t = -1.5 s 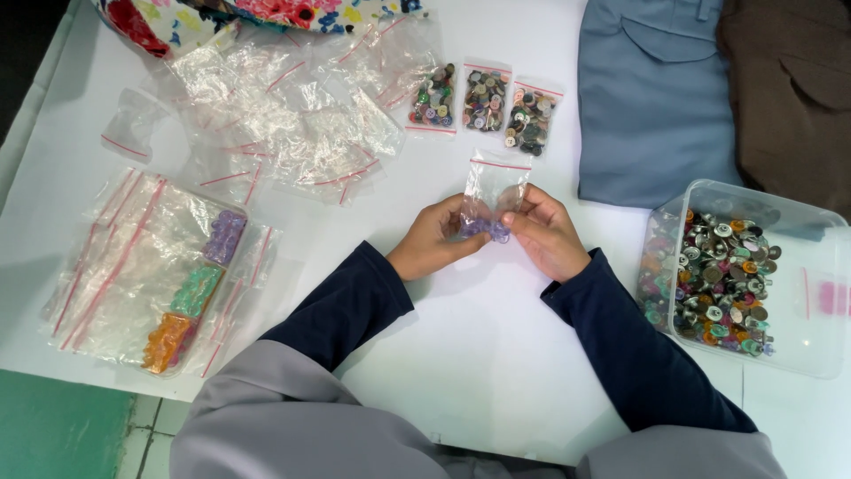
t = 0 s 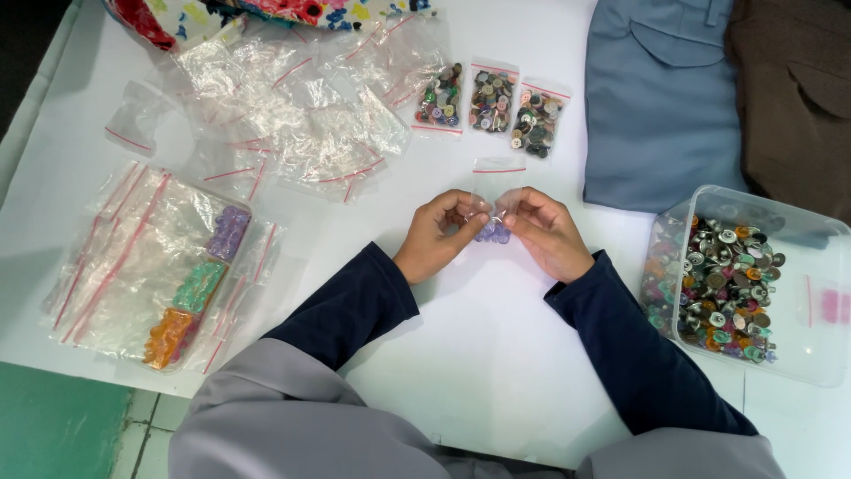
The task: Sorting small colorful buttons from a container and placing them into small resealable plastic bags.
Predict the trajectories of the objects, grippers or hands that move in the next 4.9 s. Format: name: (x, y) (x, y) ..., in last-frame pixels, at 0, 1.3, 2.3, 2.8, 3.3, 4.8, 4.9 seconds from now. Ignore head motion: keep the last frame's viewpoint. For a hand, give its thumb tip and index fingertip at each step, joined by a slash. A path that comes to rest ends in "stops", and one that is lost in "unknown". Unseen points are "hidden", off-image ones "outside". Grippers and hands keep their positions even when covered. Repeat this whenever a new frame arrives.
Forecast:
small zip bag of lavender buttons: (496, 206) (488, 240) (490, 249) (485, 256) (484, 245) (186, 270) (177, 273)
left hand: (488, 218)/(486, 209) (475, 208)/(487, 221) (493, 217)/(490, 222) (487, 218)/(480, 227) (466, 199)/(475, 218) (133, 312)/(108, 309) (129, 307)/(111, 307)
right hand: (504, 219)/(501, 205) (508, 206)/(503, 245) (498, 215)/(497, 241) (493, 220)/(493, 242) (509, 208)/(485, 233) (184, 277)/(143, 224) (169, 281)/(131, 234)

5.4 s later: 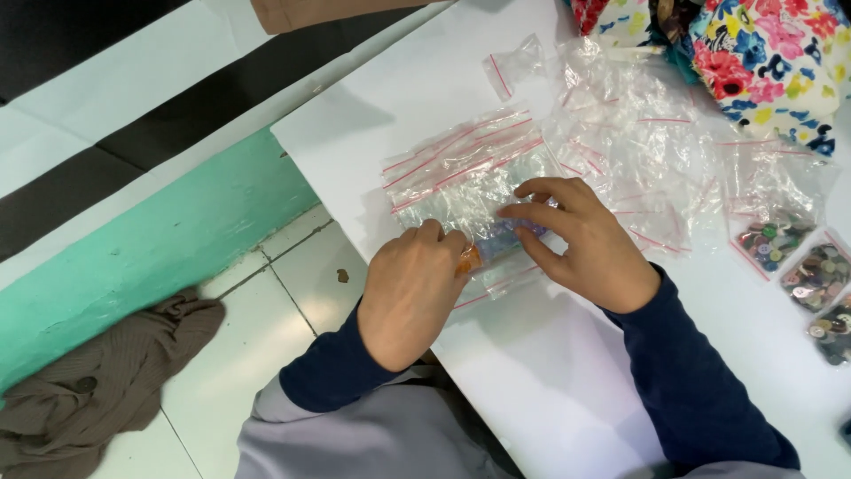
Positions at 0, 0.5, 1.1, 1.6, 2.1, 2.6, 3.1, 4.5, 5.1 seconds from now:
left hand: (458, 279)/(451, 257) (455, 269)/(450, 259) (515, 307)/(499, 293) (593, 318)/(589, 316) (700, 413)/(700, 403) outside outside outside outside
right hand: (518, 229)/(502, 214) (514, 248)/(505, 229) (545, 247)/(539, 217) (625, 312)/(625, 306) (726, 425)/(738, 410) outside outside outside outside

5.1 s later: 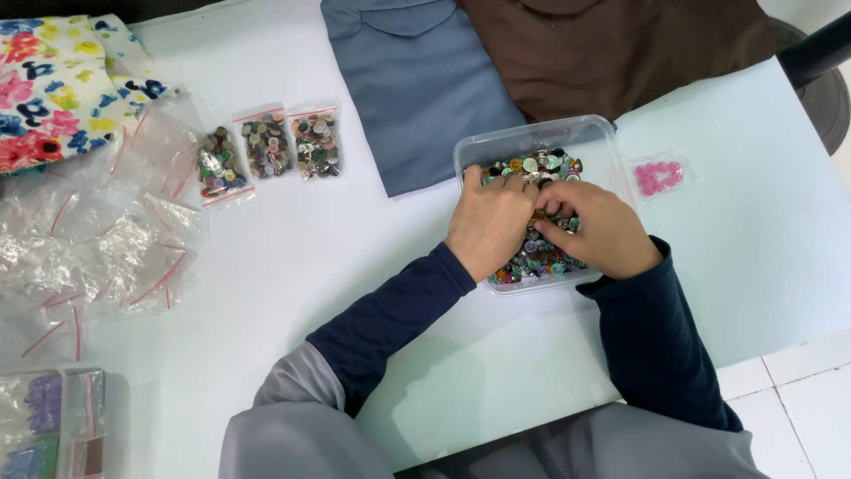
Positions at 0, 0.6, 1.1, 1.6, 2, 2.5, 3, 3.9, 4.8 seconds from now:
pink button: hidden hidden hidden hidden hidden hidden hidden (412, 190) (374, 248)
left hand: (517, 206)/(525, 201) (499, 202)/(509, 199) (499, 207)/(516, 184) (511, 204)/(514, 205) (518, 179)/(520, 173) (519, 188)/(521, 183) (516, 196)/(521, 186) (408, 208)/(404, 193) (357, 267)/(364, 258)
right hand: (538, 225)/(540, 204) (544, 221)/(530, 187) (545, 222)/(546, 203) (544, 234)/(536, 200) (605, 169)/(579, 156) (569, 210)/(563, 187) (562, 217)/(550, 190) (567, 208)/(561, 201) (385, 259)/(394, 247)

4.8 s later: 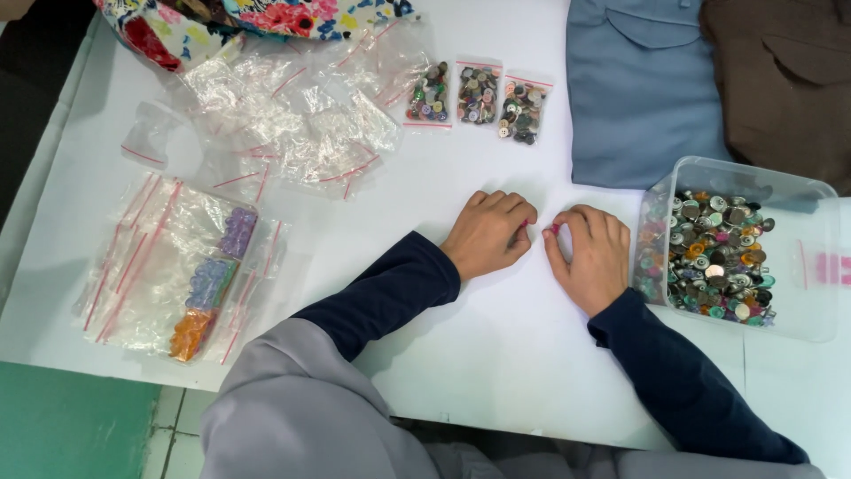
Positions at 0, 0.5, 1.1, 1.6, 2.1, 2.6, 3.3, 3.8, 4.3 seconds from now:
pink button: (529, 221) (522, 223) (521, 225) (511, 223) (501, 221) stops
pink button: (553, 228) (553, 230) (553, 229) (542, 228) (531, 226) stops
left hand: (520, 229)/(529, 224) (521, 232)/(534, 216) (522, 234)/(531, 222) (603, 187)/(616, 160) (664, 244)/(693, 220) (669, 223)/(666, 236) (684, 217)/(691, 227) (724, 222)/(746, 213) (561, 175)/(574, 158)
right hand: (547, 232)/(560, 226) (552, 237)/(561, 227) (555, 237)/(562, 229) (657, 264)/(682, 245) (686, 287)/(706, 221) (717, 231)/(713, 213) (704, 253)/(707, 241) (796, 213)/(788, 202) (582, 304)/(591, 293)

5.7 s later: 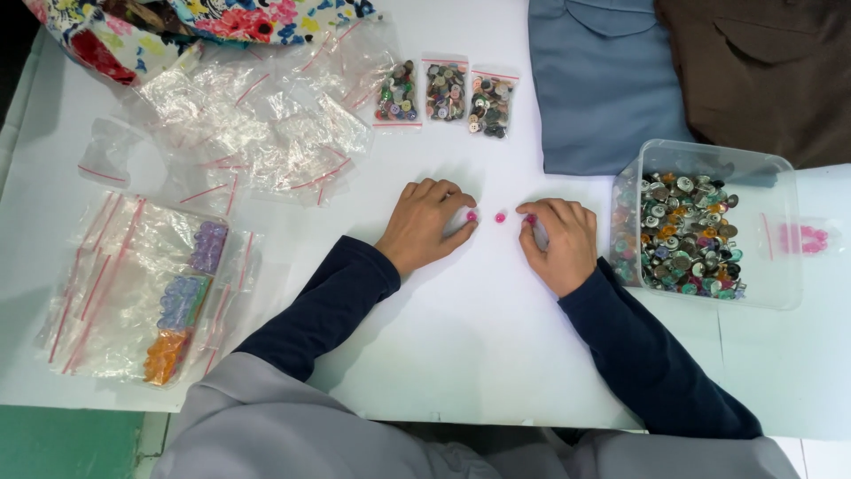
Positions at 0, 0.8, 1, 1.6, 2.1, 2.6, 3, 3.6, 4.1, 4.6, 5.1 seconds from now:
pink button: hidden hidden hidden hidden hidden hidden hidden (697, 222) (713, 204) (594, 259) (519, 256)
left hand: (471, 222)/(471, 205) (474, 225)/(473, 210) (493, 214)/(490, 192) (654, 273)/(658, 241) (630, 256)/(634, 244) (673, 211)/(678, 182) (652, 234)/(657, 220) (671, 244)/(692, 220) (712, 233)/(713, 224) (490, 235)/(496, 229) (489, 246)/(496, 233)
right hand: (527, 224)/(519, 212) (500, 225)/(501, 211) (514, 226)/(525, 197) (725, 279)/(722, 241) (669, 295)/(689, 238) (708, 222)/(732, 189) (715, 230)/(716, 218) (717, 223)/(707, 212) (723, 215)/(723, 197) (601, 262)/(594, 240) (519, 259)/(520, 246)

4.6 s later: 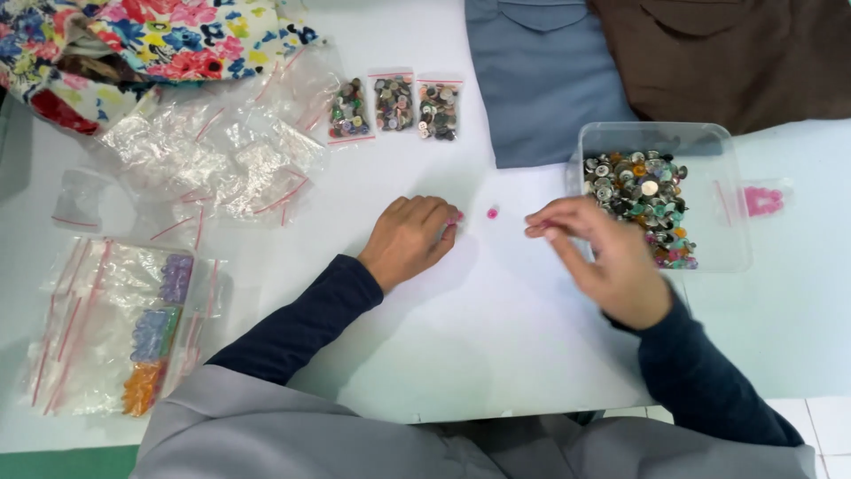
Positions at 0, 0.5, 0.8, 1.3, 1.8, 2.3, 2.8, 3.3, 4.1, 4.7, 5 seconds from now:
pink button: (548, 233) (488, 242) (489, 232) (495, 222) (496, 220) (497, 220) hidden hidden (497, 214) hidden hidden
left hand: (449, 223)/(453, 217) (452, 234)/(458, 221) (458, 231)/(463, 216) (468, 224)/(474, 207) (467, 228)/(474, 211) (464, 227)/(472, 208) (569, 193)/(575, 171) (588, 183)/(589, 190) (596, 191)/(592, 201) (596, 182)/(613, 165) (588, 188)/(593, 195)
right hand: (547, 233)/(537, 213) (483, 244)/(482, 231) (481, 234)/(478, 204) (492, 224)/(486, 204) (493, 224)/(488, 205) (491, 223)/(489, 200) (649, 178)/(648, 164) (599, 213)/(598, 205) (625, 216)/(621, 221) (631, 200)/(627, 195) (616, 210)/(604, 205)

